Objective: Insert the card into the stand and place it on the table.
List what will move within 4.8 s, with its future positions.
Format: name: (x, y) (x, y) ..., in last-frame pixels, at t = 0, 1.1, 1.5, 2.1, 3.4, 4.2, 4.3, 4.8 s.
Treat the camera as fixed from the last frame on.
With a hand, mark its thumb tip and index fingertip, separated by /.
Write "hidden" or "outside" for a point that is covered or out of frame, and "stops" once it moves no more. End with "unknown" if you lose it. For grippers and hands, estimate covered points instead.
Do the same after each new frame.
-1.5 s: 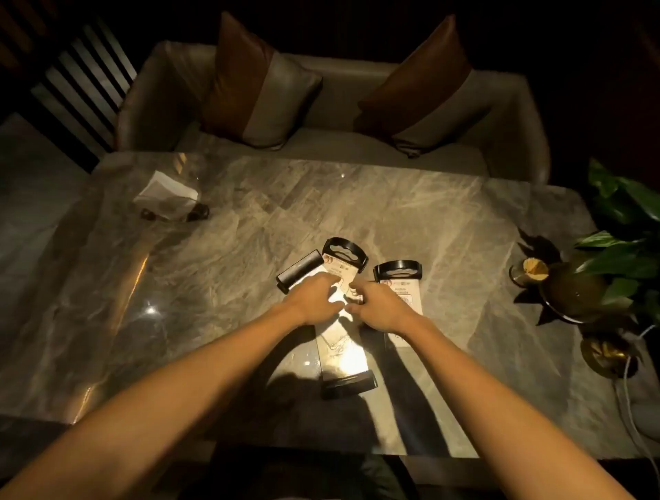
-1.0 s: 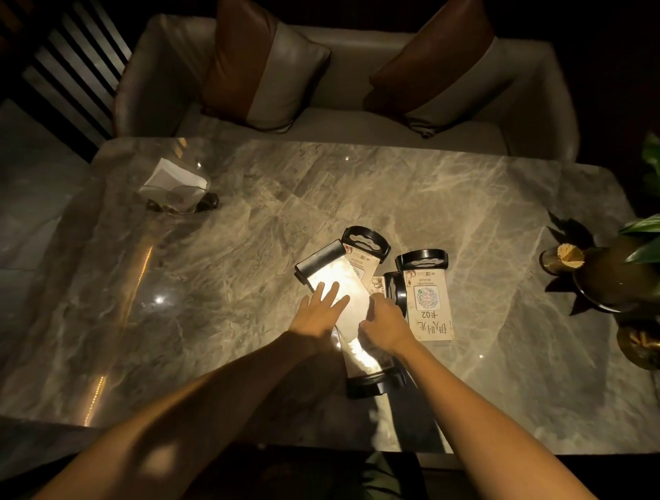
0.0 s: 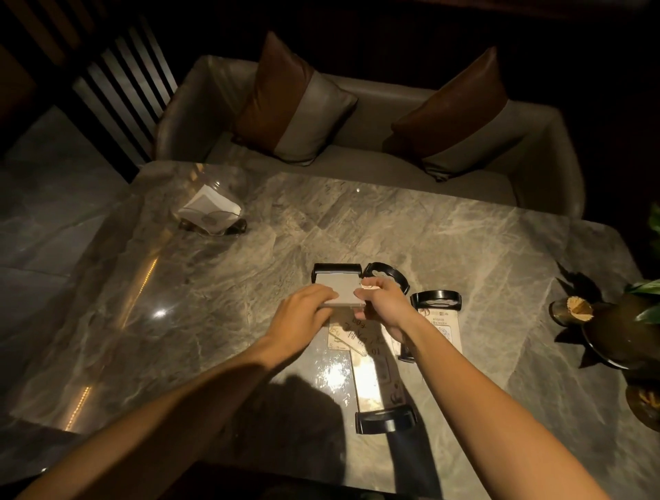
acrylic card stand 06 with black base: (338, 286) (324, 272) stops
acrylic card stand 02 with black base: (440, 320) (440, 320) (449, 333) (476, 321) (485, 294) stops
acrylic card stand 09 with black base: (371, 299) (371, 299) (371, 299) (371, 299) (371, 299) (373, 302) (377, 301) (402, 255)
left hand: (331, 305)/(335, 292) (409, 266)/(409, 242) (458, 309)/(452, 287) (458, 291)/(447, 286) (429, 320)/(419, 310) (359, 314)/(349, 309) (359, 304)/(355, 303) (398, 235)/(396, 246)
right hand: (355, 290)/(355, 289) (450, 324)/(443, 324) (460, 382)/(451, 389) (483, 346)/(481, 351) (500, 303)/(522, 304) (368, 332)/(370, 341) (377, 331)/(377, 338) (432, 244)/(421, 252)

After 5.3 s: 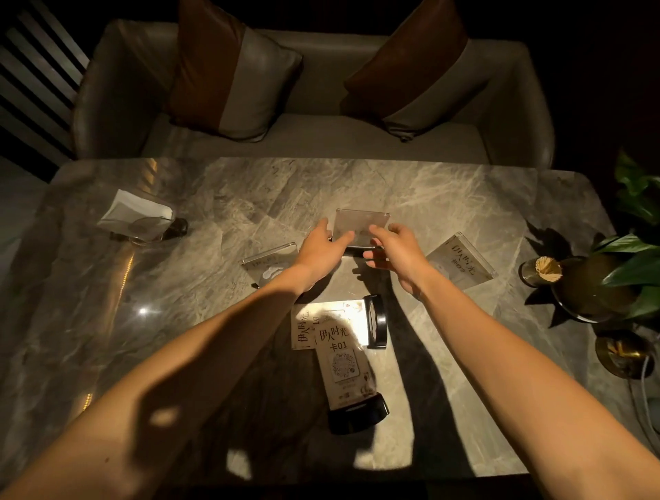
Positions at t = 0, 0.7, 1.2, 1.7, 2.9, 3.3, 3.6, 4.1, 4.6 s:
acrylic card stand 01 with black base: (348, 371) (344, 370) (388, 355) (462, 338) (475, 335) stops
acrylic card stand 10 with black base: (338, 322) (338, 322) (338, 322) (338, 322) (333, 322) (341, 327) (349, 330) (360, 309) (372, 320)
left hand: (354, 230)/(332, 221) (329, 377)/(320, 372) (367, 360)/(367, 359) (454, 336)/(458, 329) (300, 341)/(287, 337) (295, 339)/(294, 335) (314, 329)/(310, 322) (349, 296)/(348, 287) (378, 312)/(384, 303)
right hand: (370, 226)/(379, 225) (363, 387)/(371, 379) (413, 376)/(417, 377) (491, 354)/(489, 351) (335, 329)/(332, 311) (341, 332)/(338, 309) (354, 325)/(353, 315) (376, 308)/(379, 302) (408, 332)/(402, 318)

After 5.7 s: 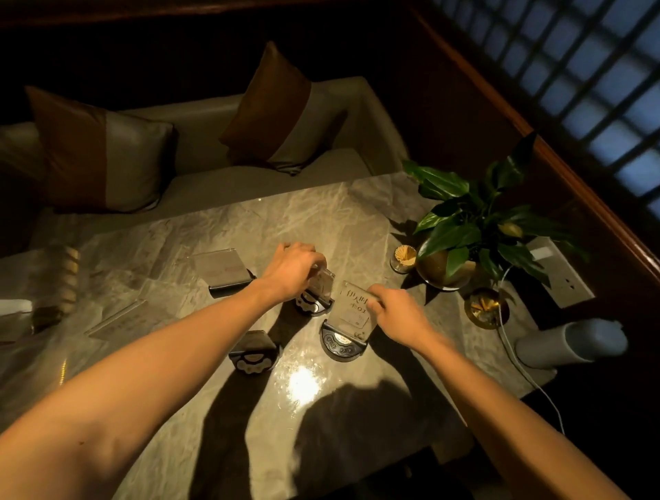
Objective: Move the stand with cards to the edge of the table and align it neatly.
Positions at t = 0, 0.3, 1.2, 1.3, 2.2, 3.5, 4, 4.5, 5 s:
acrylic card stand 02 with black base: (318, 290) (312, 289) (311, 211) (325, 187) (382, 163) (395, 158) stops
acrylic card stand 01 with black base: (350, 320) (358, 297) (363, 189) (376, 161) (417, 157) (427, 154) stops
left hand: (313, 274)/(324, 269) (309, 268)/(318, 264) (319, 176)/(316, 173) (331, 155)/(327, 151) (390, 138)/(387, 135) (403, 132)/(404, 129) (403, 135)/(401, 128) (374, 130)/(364, 116) (259, 190)/(241, 169)
right hand: (370, 298)/(366, 300) (377, 275)/(373, 278) (384, 147)/(377, 144) (398, 121)/(390, 118) (432, 130)/(428, 132) (444, 136)/(434, 134) (444, 136)/(434, 134) (431, 119)/(426, 101) (298, 164)/(301, 126)

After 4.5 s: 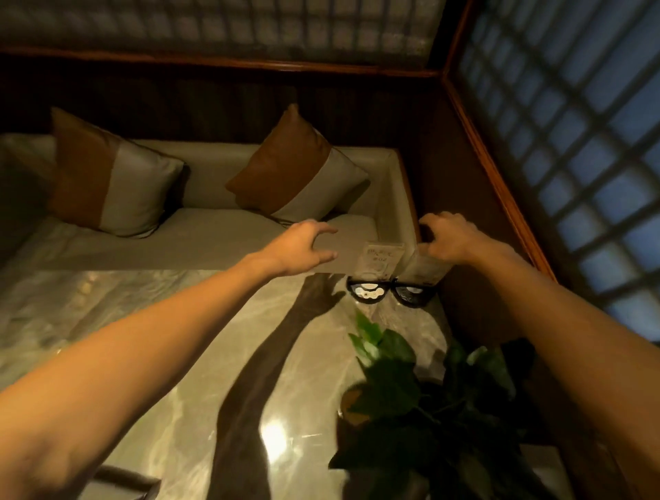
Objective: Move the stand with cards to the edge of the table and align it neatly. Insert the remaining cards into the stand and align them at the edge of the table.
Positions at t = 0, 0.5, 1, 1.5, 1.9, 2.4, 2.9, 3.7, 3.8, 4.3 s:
acrylic card stand 09 with black base: (138, 372) (138, 372) (138, 372) (138, 372) (137, 371) (148, 370) (172, 369) (225, 349) (215, 347) (255, 297)
acrylic card stand 10 with black base: outside outside outside (96, 484) (151, 436) (204, 403) (230, 382) (290, 309) (290, 306) (299, 264)
left hand: (337, 252)/(335, 228) (108, 339)/(110, 296) (10, 461)/(29, 421) (36, 472)/(46, 465) (61, 387)/(73, 358) (109, 364)/(122, 356) (137, 348)/(149, 346) (200, 332)/(205, 325) (203, 335)/(201, 333) (246, 269)/(250, 258)
right hand: (421, 248)/(423, 221) (192, 300)/(218, 247) outside/(49, 459) (89, 466)/(86, 466) (143, 402)/(142, 403) (203, 368)/(203, 371) (238, 345)/(238, 348) (301, 280)/(300, 282) (300, 276)/(298, 278) (312, 236)/(308, 238)

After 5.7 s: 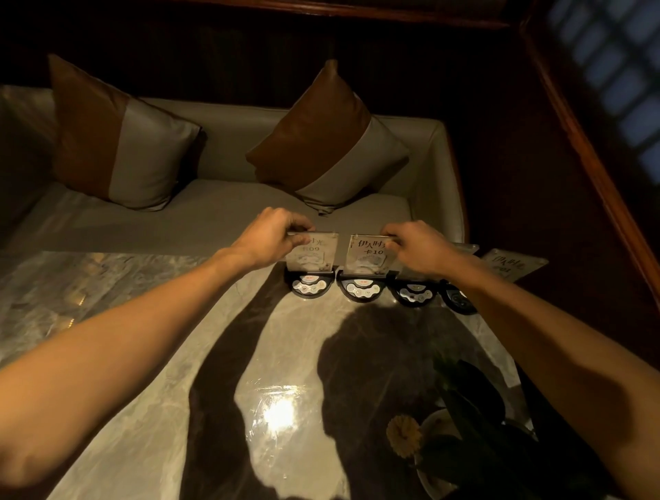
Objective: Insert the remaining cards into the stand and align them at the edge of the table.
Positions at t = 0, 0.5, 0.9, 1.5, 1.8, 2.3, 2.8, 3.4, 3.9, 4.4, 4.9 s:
acrylic card stand 06 with black base: outside outside outside outside outside (92, 338) (207, 269) (226, 262) (233, 255) stops
acrylic card stand 02 with black base: (421, 283) (421, 283) (421, 283) (421, 283) (421, 283) (421, 283) (421, 283) (421, 283) (421, 283) (436, 272) (442, 276)
acrylic card stand 01 with black base: (497, 274) (497, 274) (497, 274) (497, 274) (497, 274) (497, 274) (497, 274) (497, 274) (497, 274) (484, 280) (487, 282)
left hand: (308, 237)/(314, 229) (300, 239)/(308, 223) (172, 278)/(175, 252) outside outside (55, 317)/(65, 314) (185, 246)/(190, 240) (214, 241)/(213, 221) (391, 236)/(387, 206) (447, 253)/(450, 238) (455, 255)/(456, 255)
right hand: (387, 242)/(381, 242) (385, 254)/(380, 237) (265, 256)/(271, 214) outside outside (110, 304)/(108, 306) (227, 241)/(229, 241) (254, 240)/(251, 225) (465, 232)/(468, 203) (523, 271)/(510, 262) (518, 271)/(505, 259)

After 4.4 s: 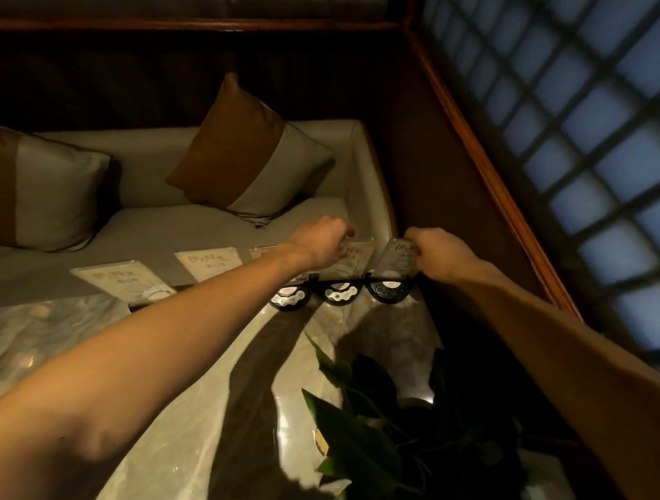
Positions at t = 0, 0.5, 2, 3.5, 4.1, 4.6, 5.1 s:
acrylic card stand 06 with black base: (129, 283) (129, 283) (129, 283) (129, 283) (129, 283) (127, 295) (146, 287)
acrylic card stand 02 with black base: (346, 269) (350, 273) (336, 270) (330, 262) stops
acrylic card stand 09 with black base: (213, 266) (213, 266) (213, 266) (216, 281) (210, 286) stops
acrylic card stand 10 with black base: (284, 274) (284, 274) (282, 276) (246, 278) stops
left hand: (348, 250)/(352, 235) (356, 251)/(359, 250) (287, 260)/(287, 255) (187, 260)/(196, 255) (140, 283)/(151, 247) (98, 277)/(106, 269) (116, 269)/(127, 260)
right hand: (419, 255)/(409, 248) (416, 256)/(405, 246) (347, 256)/(338, 246) (223, 253)/(223, 258) (206, 264)/(208, 240) (133, 270)/(145, 272) (151, 262)/(158, 263)

